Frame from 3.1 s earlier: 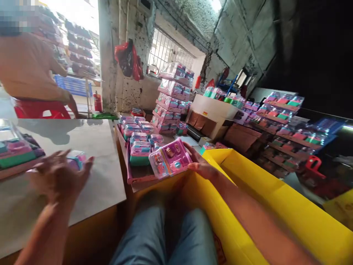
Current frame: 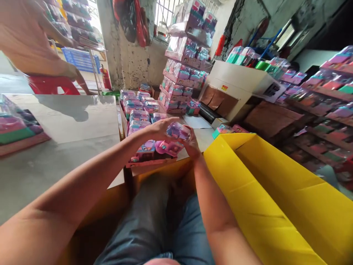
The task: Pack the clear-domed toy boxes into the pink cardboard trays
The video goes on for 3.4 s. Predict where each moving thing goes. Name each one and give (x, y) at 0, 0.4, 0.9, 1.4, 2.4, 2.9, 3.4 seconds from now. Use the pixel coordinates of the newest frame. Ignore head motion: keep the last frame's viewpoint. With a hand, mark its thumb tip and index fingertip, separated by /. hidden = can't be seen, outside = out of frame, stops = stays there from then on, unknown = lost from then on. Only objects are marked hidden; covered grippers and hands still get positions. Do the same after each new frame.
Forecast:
clear-domed toy box with magenta base: (145, 149) (145, 149) (145, 149) (145, 149) (145, 149) (145, 149) (129, 143)
clear-domed toy box with lilac base: (176, 138) (177, 141) (172, 144) (164, 145) (165, 144) (165, 144) (165, 147)
left hand: (176, 141)/(178, 118) (176, 145)/(175, 127) (169, 148)/(170, 132) (154, 152)/(154, 138) (151, 122)/(145, 112) (150, 125)/(146, 119) (124, 139)/(137, 143)
right hand: (178, 138)/(184, 127) (178, 142)/(181, 129) (173, 144)/(175, 133) (157, 144)/(159, 133) (161, 121)/(166, 113) (152, 125)/(158, 121) (178, 148)/(169, 152)

